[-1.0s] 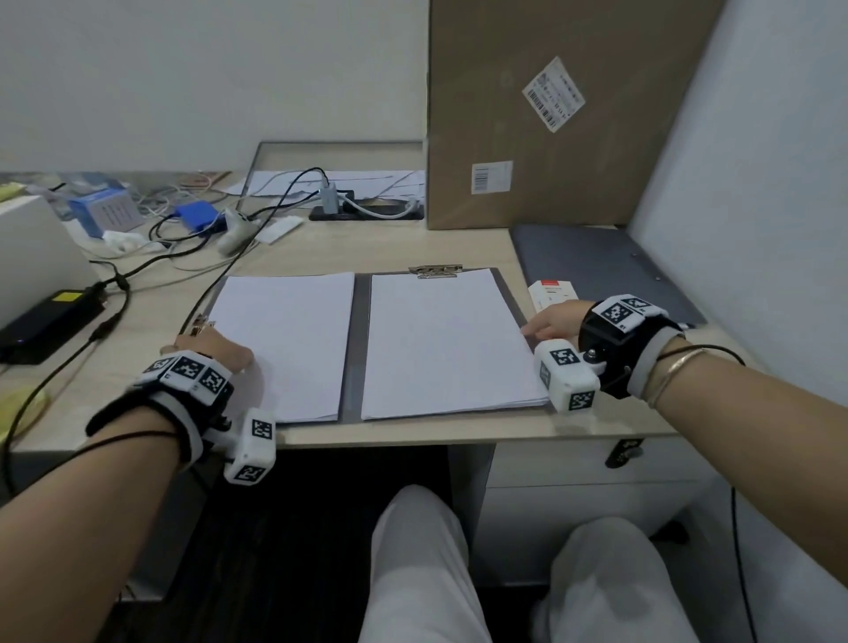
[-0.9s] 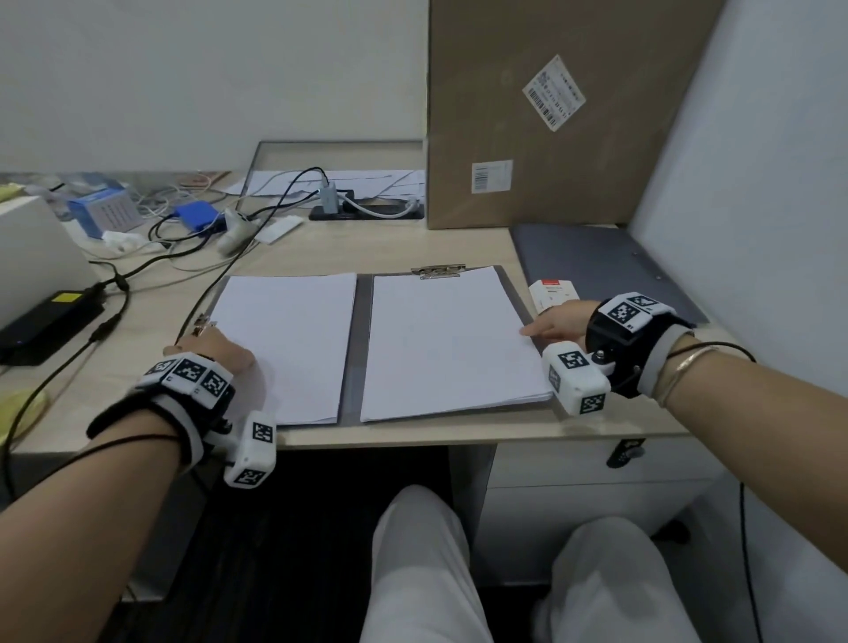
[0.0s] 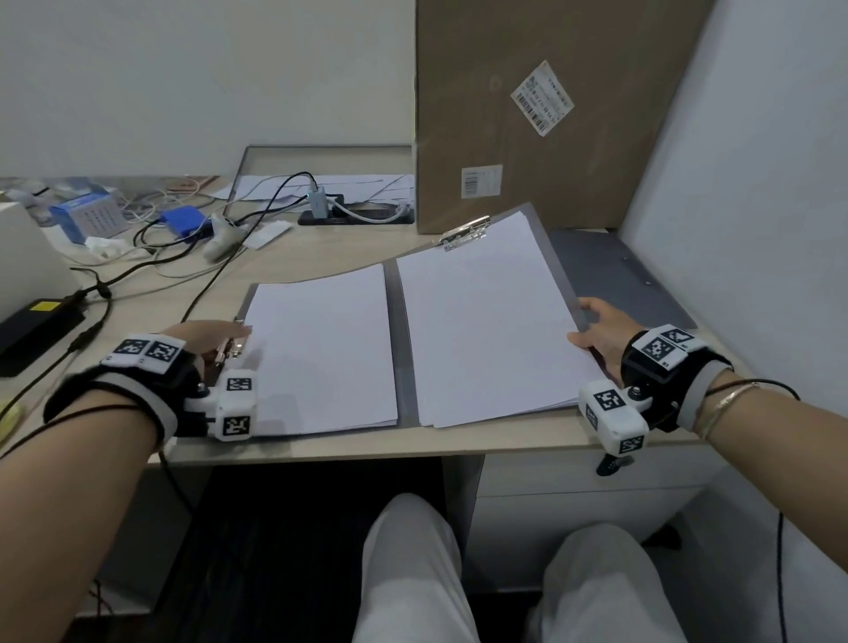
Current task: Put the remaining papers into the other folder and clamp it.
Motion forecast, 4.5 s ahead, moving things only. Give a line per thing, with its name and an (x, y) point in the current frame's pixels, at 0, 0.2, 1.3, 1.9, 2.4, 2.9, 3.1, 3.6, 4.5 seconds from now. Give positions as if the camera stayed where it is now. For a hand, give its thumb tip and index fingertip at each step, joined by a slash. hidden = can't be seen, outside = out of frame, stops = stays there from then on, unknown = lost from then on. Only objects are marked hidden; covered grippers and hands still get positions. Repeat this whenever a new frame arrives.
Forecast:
grey clip folder with white papers: (401, 338) (404, 341) (442, 295) (429, 325) (444, 302) (556, 265) (579, 272) (584, 282) (567, 275)
left hand: (256, 341)/(241, 348) (250, 308)/(247, 323) (545, 335)/(513, 328) (380, 330)/(357, 348) (390, 324)/(388, 327) (510, 279)/(500, 276) (544, 275)/(531, 279) (574, 282)/(540, 282) (559, 280)/(523, 279)
right hand: (568, 341)/(566, 309) (569, 340)/(568, 309) (549, 258)/(495, 308) (497, 360)/(492, 352) (526, 343)/(504, 309) (643, 289)/(642, 265) (663, 299)/(652, 280) (670, 310)/(669, 290) (637, 297)/(631, 279)

